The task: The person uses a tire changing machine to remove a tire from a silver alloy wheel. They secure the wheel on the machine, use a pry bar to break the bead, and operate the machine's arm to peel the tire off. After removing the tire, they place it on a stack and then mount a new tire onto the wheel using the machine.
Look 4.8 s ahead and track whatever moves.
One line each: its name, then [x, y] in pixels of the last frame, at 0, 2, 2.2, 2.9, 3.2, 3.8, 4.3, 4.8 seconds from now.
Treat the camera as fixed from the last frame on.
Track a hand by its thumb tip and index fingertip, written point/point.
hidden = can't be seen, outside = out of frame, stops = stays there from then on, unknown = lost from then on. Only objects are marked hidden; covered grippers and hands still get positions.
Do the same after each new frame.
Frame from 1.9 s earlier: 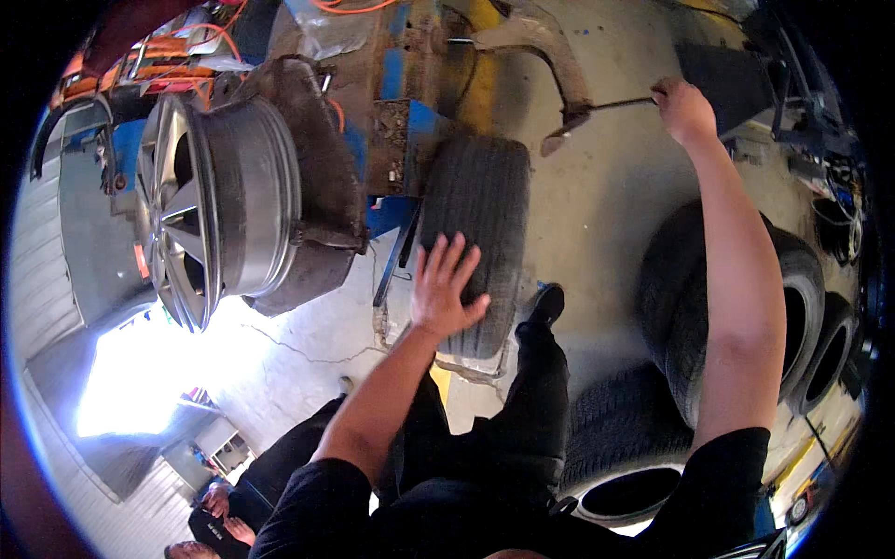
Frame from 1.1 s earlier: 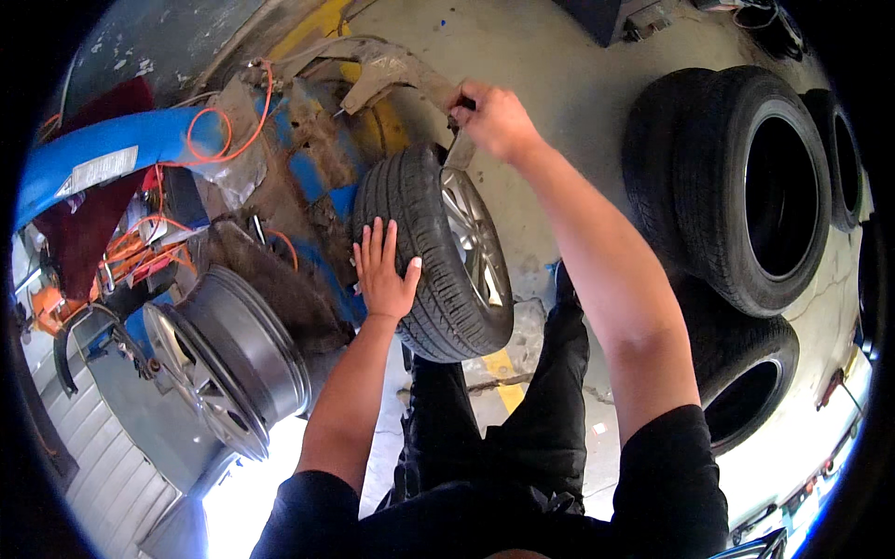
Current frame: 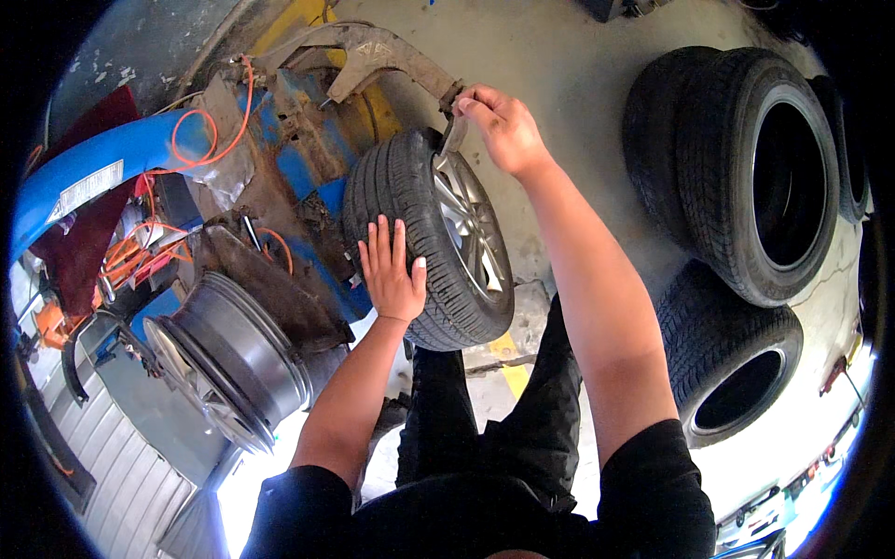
black tire on silver alloy wheel: [429, 240] hidden [432, 240] [431, 240] [431, 240] [433, 252] [419, 263] [421, 269]
bead breaker arm with lever handle: [442, 87] [432, 100] [436, 98] [424, 110] stops
right hand: [466, 107]/[464, 116] [448, 112]/[446, 111] [464, 122]/[474, 102] [466, 276]/[474, 257] [464, 271]/[476, 253] [473, 302]/[490, 274] [433, 264]/[466, 228] [438, 268]/[458, 225]

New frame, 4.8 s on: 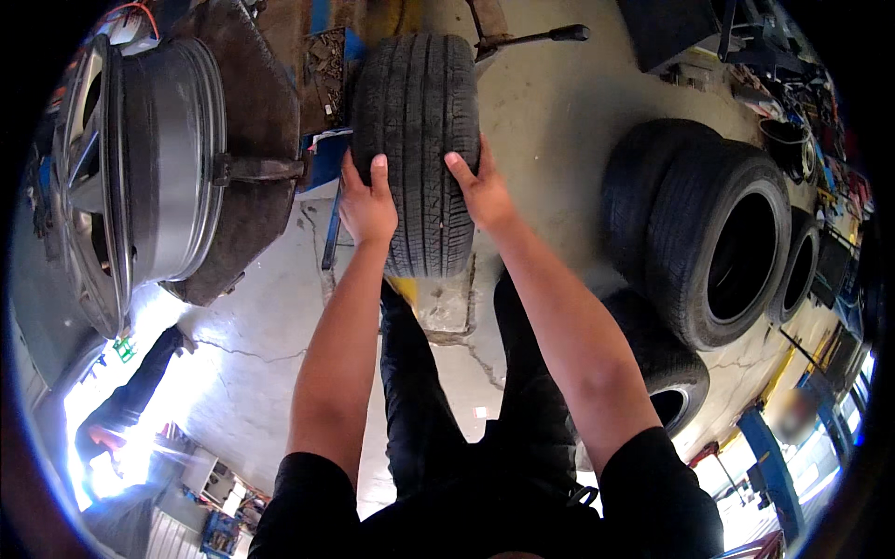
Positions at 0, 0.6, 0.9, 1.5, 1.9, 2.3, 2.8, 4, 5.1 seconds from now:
black tire on silver alloy wheel: [417, 154] [432, 208] [422, 260] [442, 294] [483, 245] [469, 216] [426, 251] [441, 159] [456, 148]
bead breaker arm with lever handle: [489, 28] [489, 28] [489, 28] [489, 28] [489, 28] [489, 28] [489, 28] [514, 21] [525, 28]
left hand: [380, 156]/[353, 147] [405, 304]/[374, 288] [444, 352]/[471, 321] [384, 348]/[418, 339] [428, 256]/[443, 266] [419, 257]/[444, 249] [429, 245]/[416, 215] [428, 110]/[422, 74] [443, 119]/[443, 72]
right hand: [447, 154]/[475, 131] [467, 324]/[471, 291] [373, 328]/[367, 306] [483, 286]/[493, 286] [590, 241]/[585, 258] [537, 240]/[531, 235] [502, 216]/[526, 201] [569, 25]/[568, 21] [576, 21]/[587, 20]

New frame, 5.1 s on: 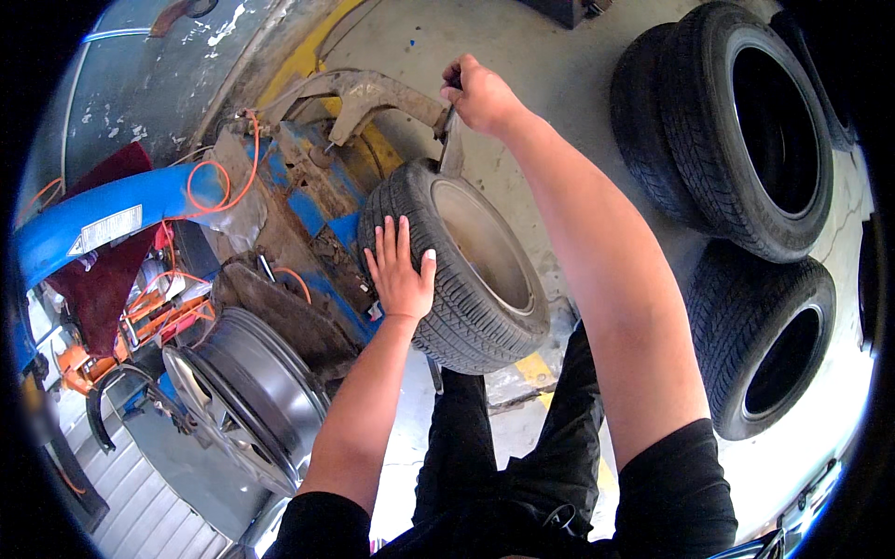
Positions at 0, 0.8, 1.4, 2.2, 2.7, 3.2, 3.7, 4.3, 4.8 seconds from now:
bead breaker arm with lever handle: [435, 115] [440, 114] [433, 107] [464, 108] stops
left hand: [430, 251]/[403, 218] [426, 249]/[402, 216] [433, 258]/[407, 223] [437, 255]/[408, 222] [436, 256]/[408, 222] [435, 258]/[408, 224] [435, 258]/[408, 223] [430, 254]/[407, 220] [499, 326]/[503, 295]
right hand: [445, 92]/[454, 77] [440, 116]/[447, 105] [425, 132]/[431, 120] [496, 299]/[507, 277] [494, 298]/[505, 278] [495, 298]/[503, 280] [495, 299]/[503, 281] [489, 294]/[500, 275] [494, 344]/[521, 310]

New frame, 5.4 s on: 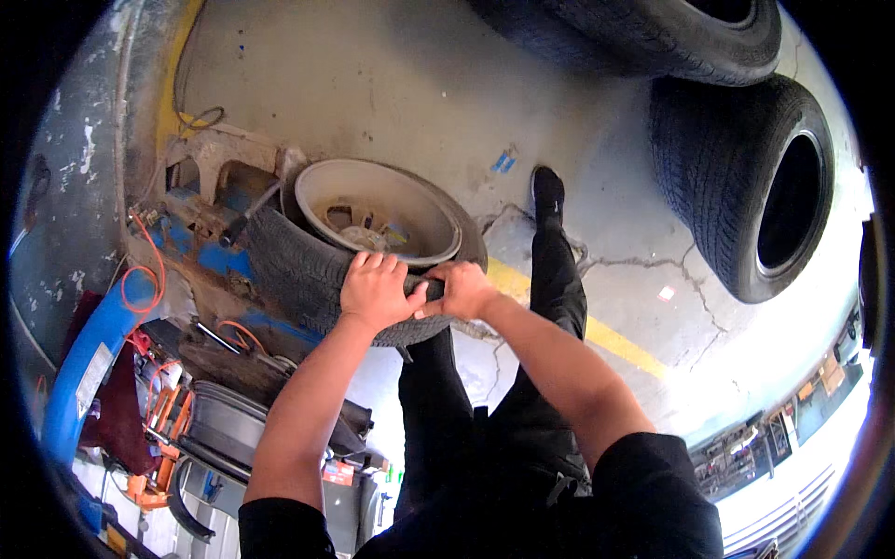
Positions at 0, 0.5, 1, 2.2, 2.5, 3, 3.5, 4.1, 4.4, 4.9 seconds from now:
black tire on silver alloy wheel: [368, 249] [377, 283] stops
bare silver split-spoke alloy rim: [228, 430] [228, 430] [228, 430] [250, 450] [247, 474] [277, 499] [304, 405] [310, 391] [320, 379] [319, 382]
left hand: [422, 285]/[398, 273] [463, 376]/[450, 358] [435, 457]/[430, 451] [276, 480]/[260, 459] [276, 493]/[260, 469] [305, 500]/[292, 478] [421, 460]/[422, 457] [453, 474]/[460, 470] [471, 481]/[476, 472] [430, 455]/[430, 452]
right hand: [418, 317]/[432, 280] [491, 294]/[491, 253] [456, 365]/[450, 346] [236, 463]/[225, 437] [237, 484]/[225, 476] [269, 507]/[263, 510] [298, 406]/[296, 398] [306, 388]/[310, 379] [319, 377]/[325, 366] [383, 417]/[387, 404]

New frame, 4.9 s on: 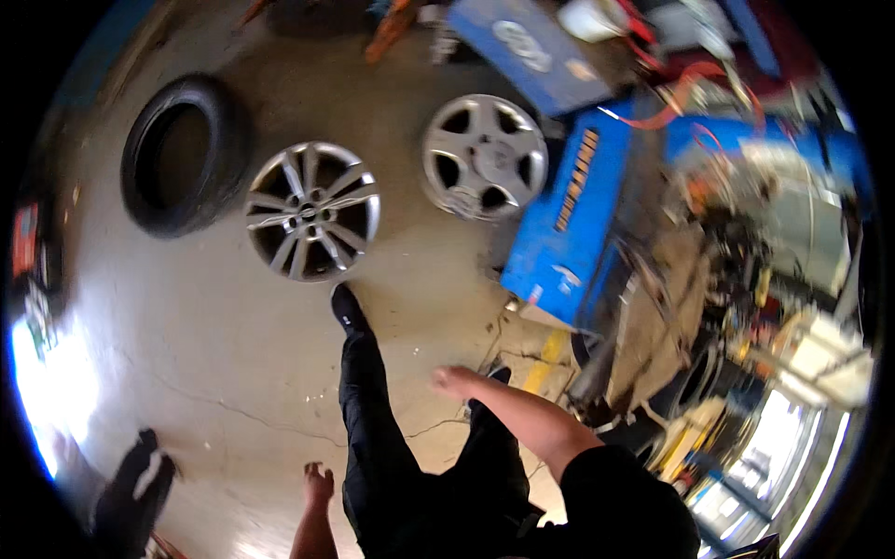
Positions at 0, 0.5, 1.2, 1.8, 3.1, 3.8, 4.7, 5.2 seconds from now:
black tire on silver alloy wheel: [612, 345] [612, 345] [618, 312] [603, 326] [570, 401] [564, 410] [544, 422] [512, 474]
left hand: [329, 472]/[321, 465] [471, 428]/[447, 421] [663, 351]/[638, 339] [644, 372]/[624, 357] [616, 434]/[621, 419] [618, 412]/[627, 399] [572, 442]/[552, 435] [574, 487]/[573, 479]
right hand: [429, 388]/[437, 378] [568, 464]/[563, 462] [675, 386]/[681, 376] [704, 304]/[711, 292] [600, 445]/[599, 440] [590, 455]/[590, 453] [580, 473]/[576, 469] [517, 513]/[514, 494]

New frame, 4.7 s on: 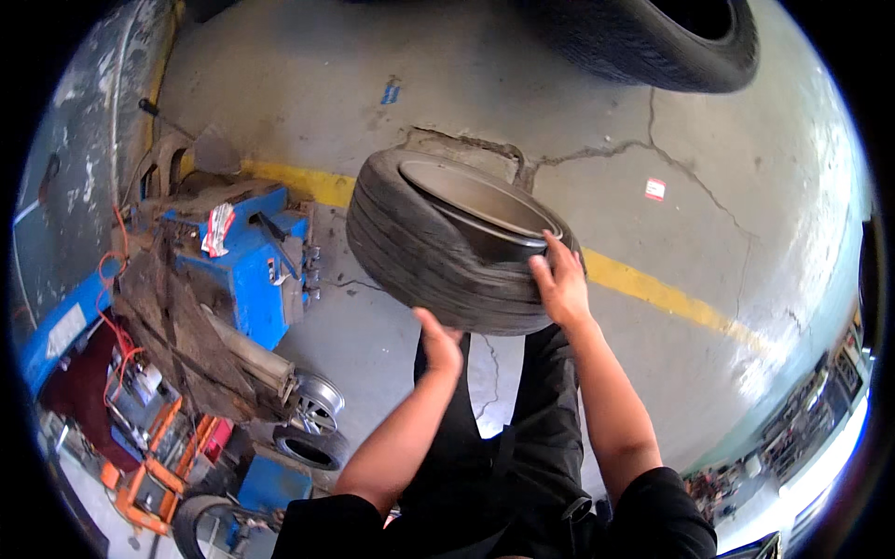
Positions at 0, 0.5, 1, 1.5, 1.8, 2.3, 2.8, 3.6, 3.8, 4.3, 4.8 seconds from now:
black tire on silver alloy wheel: [464, 242] [596, 297] [654, 329] [661, 352] [646, 331] [649, 349] [629, 328] [535, 392] [464, 508] outside [151, 503]
left hand: [418, 309]/[436, 298] [583, 273]/[579, 246] [678, 346]/[655, 321] [684, 393]/[669, 346] [672, 371]/[658, 330] [673, 383]/[663, 347] [547, 372]/[542, 366] [503, 417]/[542, 394] [422, 504]/[446, 466] unknown
right hand: [536, 262]/[549, 238] [604, 355]/[573, 334] [644, 378]/[634, 355] [653, 402]/[650, 376] [639, 387]/[634, 366] [641, 398]/[632, 376] [649, 343]/[649, 322] [564, 402]/[574, 372] outside/[511, 512] outside [126, 462]/[137, 438]

